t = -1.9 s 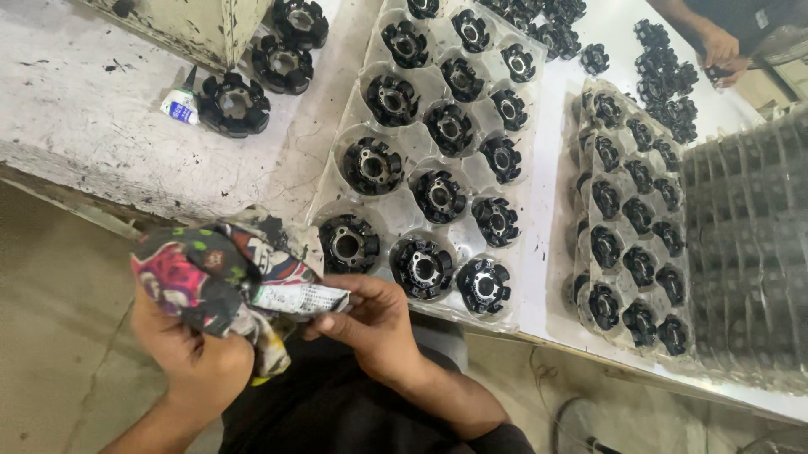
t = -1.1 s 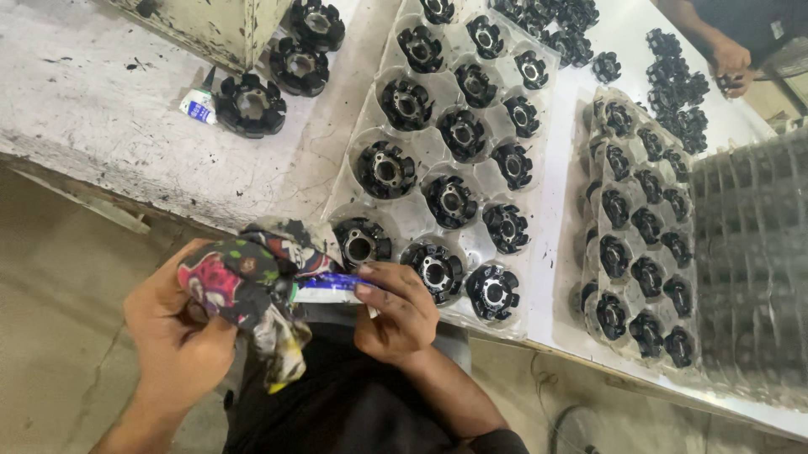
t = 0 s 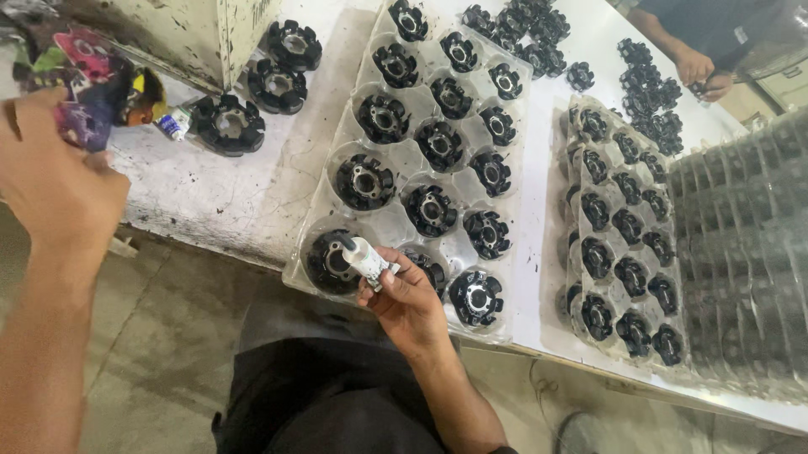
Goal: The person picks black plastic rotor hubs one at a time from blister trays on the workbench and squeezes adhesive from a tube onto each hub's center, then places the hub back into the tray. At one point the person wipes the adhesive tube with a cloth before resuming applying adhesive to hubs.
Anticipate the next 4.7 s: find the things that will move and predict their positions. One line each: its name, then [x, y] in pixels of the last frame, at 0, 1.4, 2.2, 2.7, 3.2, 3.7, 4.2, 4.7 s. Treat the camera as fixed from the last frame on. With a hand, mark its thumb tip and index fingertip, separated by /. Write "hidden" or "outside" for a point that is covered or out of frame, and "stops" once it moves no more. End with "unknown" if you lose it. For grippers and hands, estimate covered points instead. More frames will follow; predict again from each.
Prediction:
colorful patterned cloth: [88, 88] [155, 96] stops
white and blue adhesive tube: [366, 261] [483, 245] [491, 258] [489, 263] [491, 261] [498, 258] [487, 264] [483, 262]
black rotor hub: [335, 261] [414, 159] [467, 182] [455, 185] [456, 181] [429, 189] [419, 200] [414, 196]
left hand: [94, 169]/[65, 117] [382, 131]/[413, 106] [468, 194]/[477, 166] [450, 185]/[461, 167] [446, 186]/[456, 168] [387, 168]/[416, 147] [378, 178]/[411, 163] [375, 172]/[407, 166]
right hand: [389, 275]/[376, 254] [489, 266]/[514, 246] [504, 273]/[531, 269] [504, 278]/[525, 272] [502, 274]/[527, 273] [505, 272]/[534, 274] [495, 275]/[522, 281] [496, 280]/[520, 282]

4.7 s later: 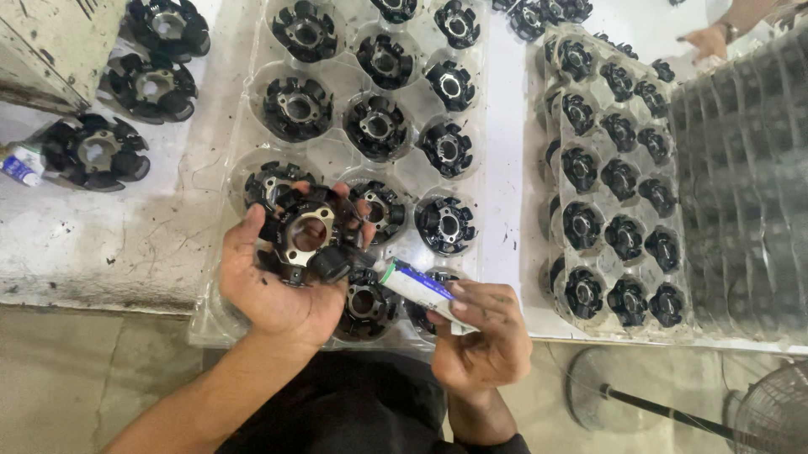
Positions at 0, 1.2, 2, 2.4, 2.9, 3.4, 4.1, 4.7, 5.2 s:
white and blue adhesive tube: [420, 289] [446, 263] [459, 238] [439, 274] [437, 308] [429, 313] [429, 311] [452, 315] [439, 316]
black rotor hub: [309, 235] [267, 237] hidden hidden [249, 227] stops
black rotor hub: [275, 189] [275, 189] [278, 231] [313, 186] [334, 248] [349, 250] [335, 244] [330, 241] [335, 247]
left hand: [252, 213]/[299, 192] [263, 205]/[263, 195] [260, 260]/[280, 185] [239, 149]/[313, 124] [285, 237]/[343, 205] [319, 248]/[360, 223] [306, 223]/[354, 202] [278, 223]/[322, 186] [289, 220]/[336, 204]
right hand: [439, 307]/[463, 312] [460, 285]/[479, 275] [475, 261]/[488, 242] [448, 290]/[479, 281] [444, 320]/[482, 329] [436, 323]/[467, 337] [437, 322]/[464, 335] [458, 329]/[489, 342] [444, 324]/[475, 342]

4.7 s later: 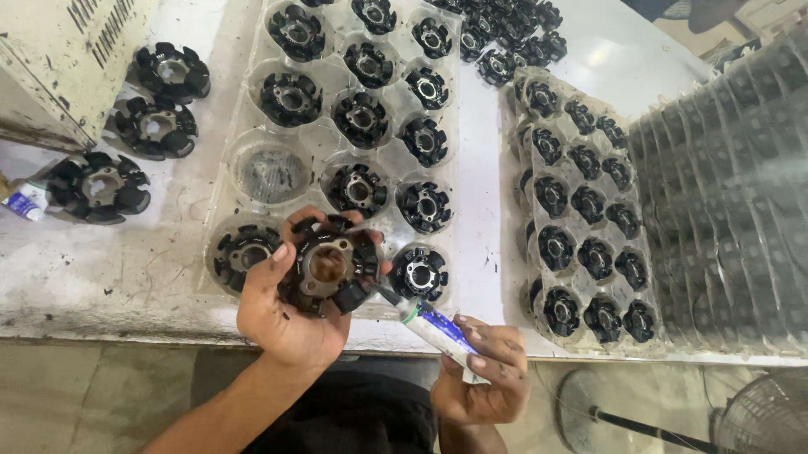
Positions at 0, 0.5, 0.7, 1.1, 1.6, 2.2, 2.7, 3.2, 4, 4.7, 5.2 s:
white and blue adhesive tube: [438, 332] [427, 333] [422, 332] [413, 330] [440, 322] [474, 304] [465, 295] [440, 320] [425, 335] [431, 331] [430, 328]
black rotor hub: [328, 265] [332, 270] [329, 269] [328, 265] [274, 146] [277, 169] stops
black rotor hub: [357, 190] [357, 190] [357, 190] [357, 190] [357, 190] [357, 190] [353, 239] [340, 235] [365, 262] [354, 257] [348, 260]
left hand: [280, 249]/[318, 216] [288, 247]/[331, 231] [283, 242]/[329, 232] [280, 235]/[331, 230] [251, 97]/[266, 105] [379, 223]/[354, 189] [323, 246]/[341, 202] [306, 235]/[338, 187] [350, 264]/[378, 232] [311, 241]/[354, 214] [305, 237]/[346, 221]
right hand: [444, 344]/[472, 355] [432, 341]/[460, 356] [428, 341]/[457, 356] [421, 338]/[445, 351] [451, 339]/[481, 343] [491, 324]/[509, 313] [478, 318]/[494, 306] [449, 335]/[481, 339] [429, 343]/[457, 359] [437, 339]/[463, 356] [433, 336]/[461, 356]

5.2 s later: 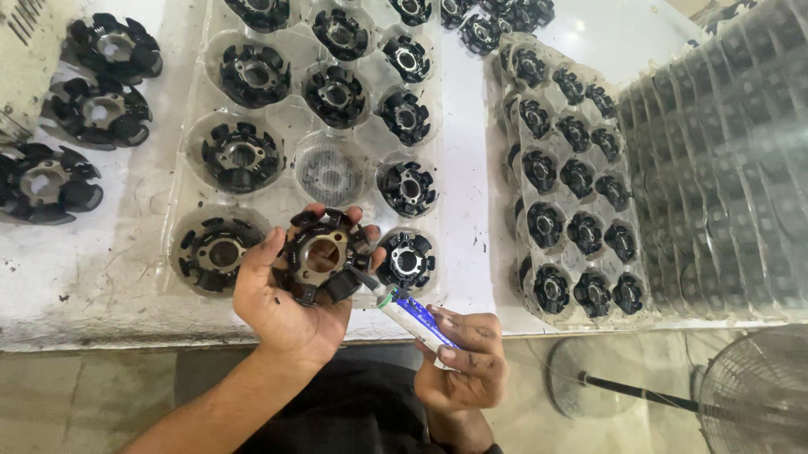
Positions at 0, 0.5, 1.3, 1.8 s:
white and blue adhesive tube: [415, 320] [415, 319] [453, 316] [456, 292]
black rotor hub: [322, 255] [322, 252] [348, 173] [334, 170]
left hand: [272, 232]/[318, 211] [270, 225]/[322, 210] [332, 160]/[355, 143] [355, 301]/[331, 264]
right hand: [419, 328]/[448, 348] [419, 325]/[447, 344] [462, 335]/[493, 344] [472, 310]/[491, 299]

